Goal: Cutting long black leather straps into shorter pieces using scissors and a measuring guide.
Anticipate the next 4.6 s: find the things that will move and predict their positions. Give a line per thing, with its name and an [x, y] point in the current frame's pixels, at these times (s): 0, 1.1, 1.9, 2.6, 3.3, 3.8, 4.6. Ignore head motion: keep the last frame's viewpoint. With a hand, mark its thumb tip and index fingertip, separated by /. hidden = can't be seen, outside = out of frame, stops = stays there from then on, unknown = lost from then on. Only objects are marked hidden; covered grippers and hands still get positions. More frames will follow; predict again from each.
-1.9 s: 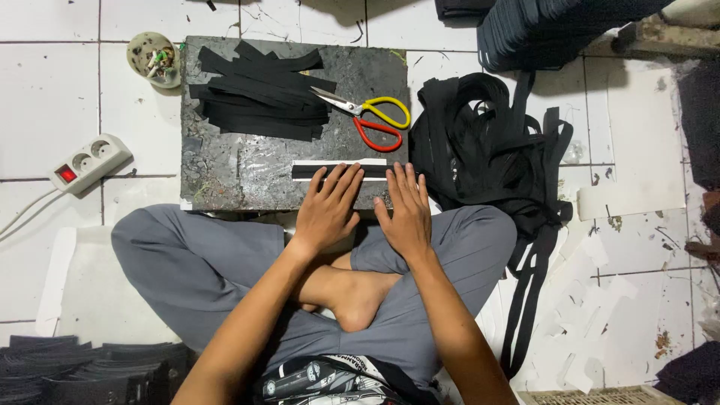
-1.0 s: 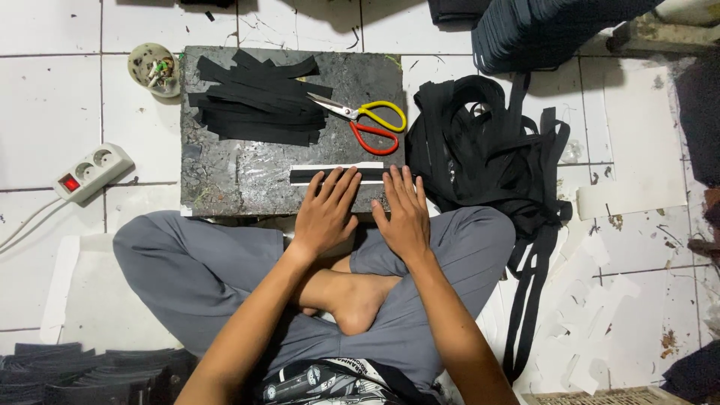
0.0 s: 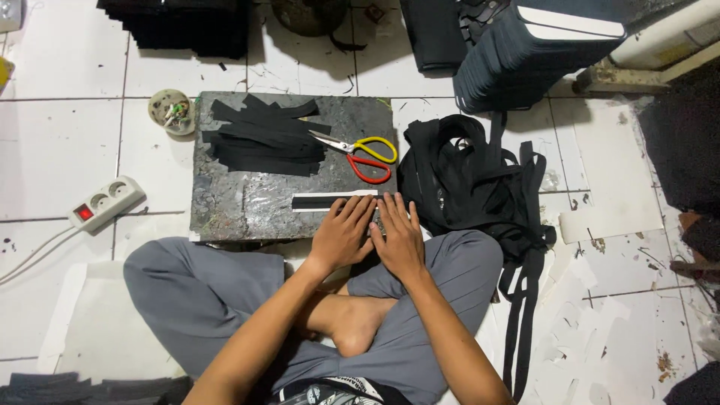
scissors with red and yellow handles: [354, 151] [363, 149] [387, 249] [385, 242] [363, 243] [318, 231] [311, 220]
long black strap: [394, 202] [387, 199] [396, 200] [393, 200] [378, 191] [364, 182] [349, 177]
left hand: [371, 237]/[371, 200] [371, 241]/[372, 199] [371, 242]/[374, 200] [373, 240]/[373, 200] [341, 196]/[337, 169] [303, 188]/[301, 196] [302, 190]/[302, 195]
right hand: [373, 225]/[381, 199] [377, 164]/[367, 137] [373, 248]/[383, 268] [372, 239]/[377, 258] [352, 244]/[357, 253] [309, 235]/[313, 246] [306, 221]/[312, 239]

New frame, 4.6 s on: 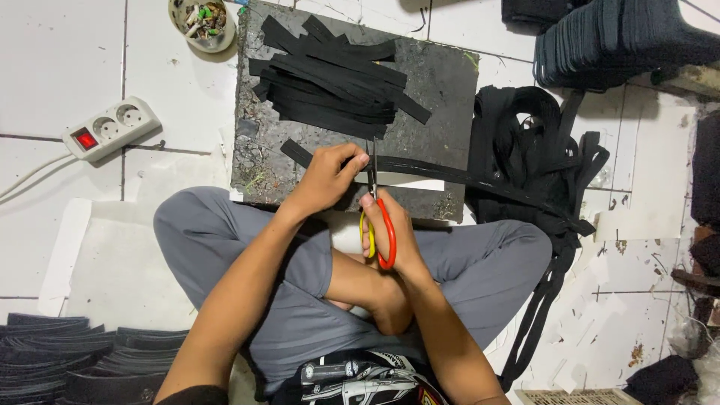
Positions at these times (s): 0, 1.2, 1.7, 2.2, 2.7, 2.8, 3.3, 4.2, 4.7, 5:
scissors with red and yellow handles: [376, 198] [378, 203] [378, 202] [378, 200] [378, 205] [381, 206] [414, 156] [421, 106] stops
long black strap: [464, 177] [464, 174] [465, 174] [465, 173] [473, 178] [473, 178] [473, 178] [476, 191] [490, 196] [499, 197]
short black strap piece: hidden hidden hidden hidden [317, 162] [301, 145] [313, 114] stops
left hand: [365, 157]/[360, 161] [370, 165]/[367, 166] [371, 166]/[367, 167] [368, 167]/[366, 168] [365, 156]/[361, 155] [356, 137]/[350, 138] [340, 117]/[341, 93] [358, 195]/[367, 165] [370, 209]/[374, 178] [396, 213]/[400, 179]
right hand: [367, 196]/[366, 214] [369, 196]/[369, 215] [371, 198]/[371, 220] [371, 196]/[367, 213] [369, 202]/[369, 219] [377, 205]/[369, 214] [409, 174]/[427, 152] [376, 203]/[390, 168] [404, 206]/[421, 172] [407, 207]/[421, 174]

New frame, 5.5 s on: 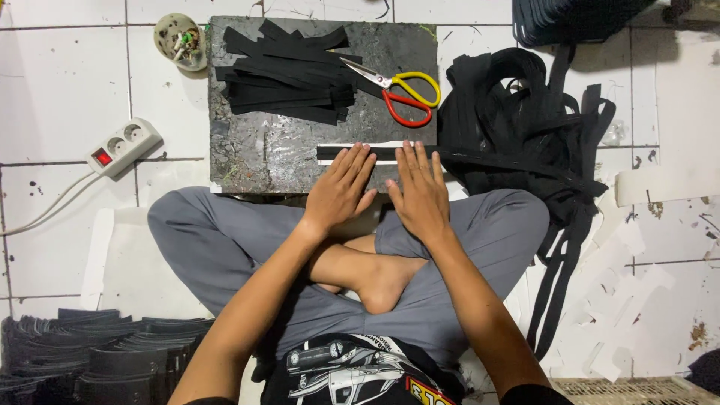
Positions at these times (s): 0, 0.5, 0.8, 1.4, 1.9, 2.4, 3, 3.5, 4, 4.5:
long black strap: [441, 153] [438, 153] [436, 154] [433, 154] [434, 155] [435, 154] [434, 154] [433, 154] [434, 154] [425, 149]
left hand: [375, 191]/[371, 154] [372, 190]/[369, 153] [371, 190]/[368, 153] [370, 189]/[367, 153] [370, 190]/[367, 152] [370, 189]/[367, 152] [370, 189]/[366, 152] [370, 188]/[366, 153] [392, 184]/[394, 149] [390, 183]/[393, 148]
right hand: [389, 182]/[400, 148] [397, 181]/[414, 149] [397, 181]/[412, 148] [396, 180]/[412, 148] [396, 180]/[412, 147] [396, 180]/[412, 147] [396, 180]/[411, 147] [396, 180]/[411, 148] [395, 179]/[409, 147] [434, 147]/[439, 125]

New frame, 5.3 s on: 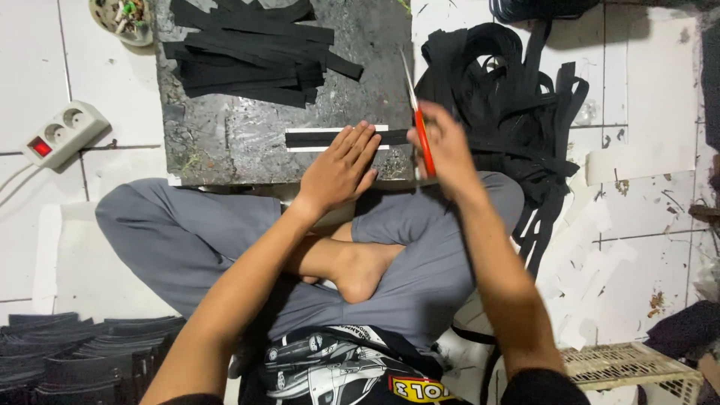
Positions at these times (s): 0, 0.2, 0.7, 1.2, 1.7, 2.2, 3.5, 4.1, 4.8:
scissors with red and yellow handles: [419, 113] [407, 192] [397, 192] [394, 190] [370, 194] [343, 185] [348, 182] [366, 81] [367, 73]
long black strap: [405, 137] [413, 136] [412, 138] [411, 138] [408, 133] [409, 130] [404, 123] [439, 126] [418, 140]
left hand: [375, 172]/[375, 134] [374, 173]/[374, 135] [374, 173]/[375, 135] [373, 173]/[373, 134] [339, 124]/[342, 115] [315, 130]/[313, 132] [302, 124]/[302, 128] [296, 78]/[288, 45] [341, 172]/[331, 134]
right hand: [413, 133]/[413, 113] [398, 193]/[397, 198] [386, 196]/[385, 200] [381, 193]/[381, 199] [356, 206]/[359, 195] [333, 189]/[329, 185] [335, 185]/[332, 181] [366, 97]/[366, 62] [347, 173]/[353, 138]

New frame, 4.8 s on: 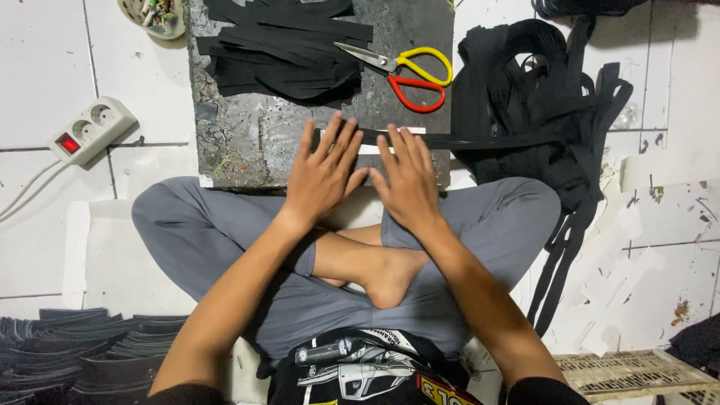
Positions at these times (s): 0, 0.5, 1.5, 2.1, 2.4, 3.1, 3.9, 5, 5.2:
long black strap: [450, 142] [453, 139] [455, 142] [456, 143] [456, 145] [453, 145] [453, 144] [452, 142] [487, 142]
left hand: [367, 171]/[359, 132] [367, 181]/[369, 142] [376, 184]/[372, 146] [375, 183]/[371, 146] [375, 184]/[371, 147] [410, 177]/[411, 134] [408, 177]/[408, 135] [410, 177]/[414, 136] [410, 177]/[415, 136]
right hand: [373, 172]/[381, 137] [372, 173]/[377, 136] [391, 175]/[398, 137] [392, 174]/[404, 137] [411, 168]/[426, 135] [416, 166]/[426, 135] [414, 166]/[425, 136] [431, 152]/[438, 130] [433, 109]/[433, 91]

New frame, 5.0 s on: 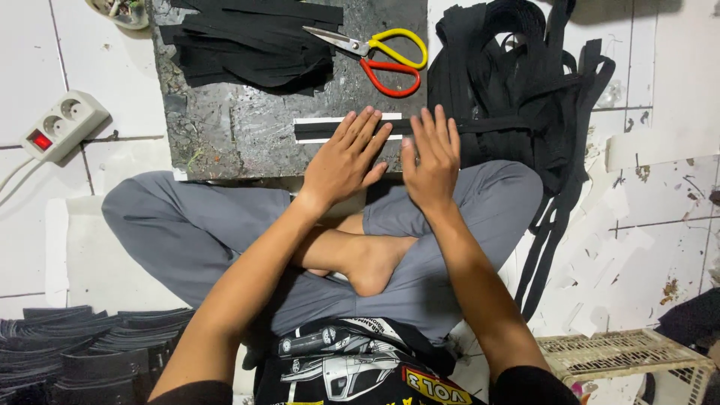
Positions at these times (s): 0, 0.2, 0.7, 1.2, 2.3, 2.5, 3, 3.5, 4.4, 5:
scissors with red and yellow handles: [368, 51] [368, 51] [406, 75] [417, 186] [407, 182] [406, 181] [362, 183] [339, 172] [350, 154] [343, 51]
long black strap: [428, 127] [464, 125] [497, 121] [438, 124] [431, 124] [431, 123] [418, 131] [403, 132] [412, 126] [412, 126]
short black strap piece: hidden hidden hidden hidden hidden hidden hidden hidden [264, 108] [267, 79]
left hand: [387, 165]/[388, 122] [387, 165]/[389, 122] [386, 165]/[389, 123] [385, 164]/[388, 122] [385, 164]/[387, 122] [384, 164]/[385, 121] [331, 114]/[330, 116] [319, 132]/[318, 127] [304, 101]/[298, 100] [308, 99]/[299, 70]
right hand: [407, 138]/[413, 115] [406, 94]/[404, 74] [415, 116]/[417, 64] [404, 188]/[402, 199] [393, 181]/[397, 192] [391, 182]/[394, 193] [345, 188]/[351, 191] [325, 170]/[328, 186] [334, 163]/[348, 152] [371, 95]/[364, 75]

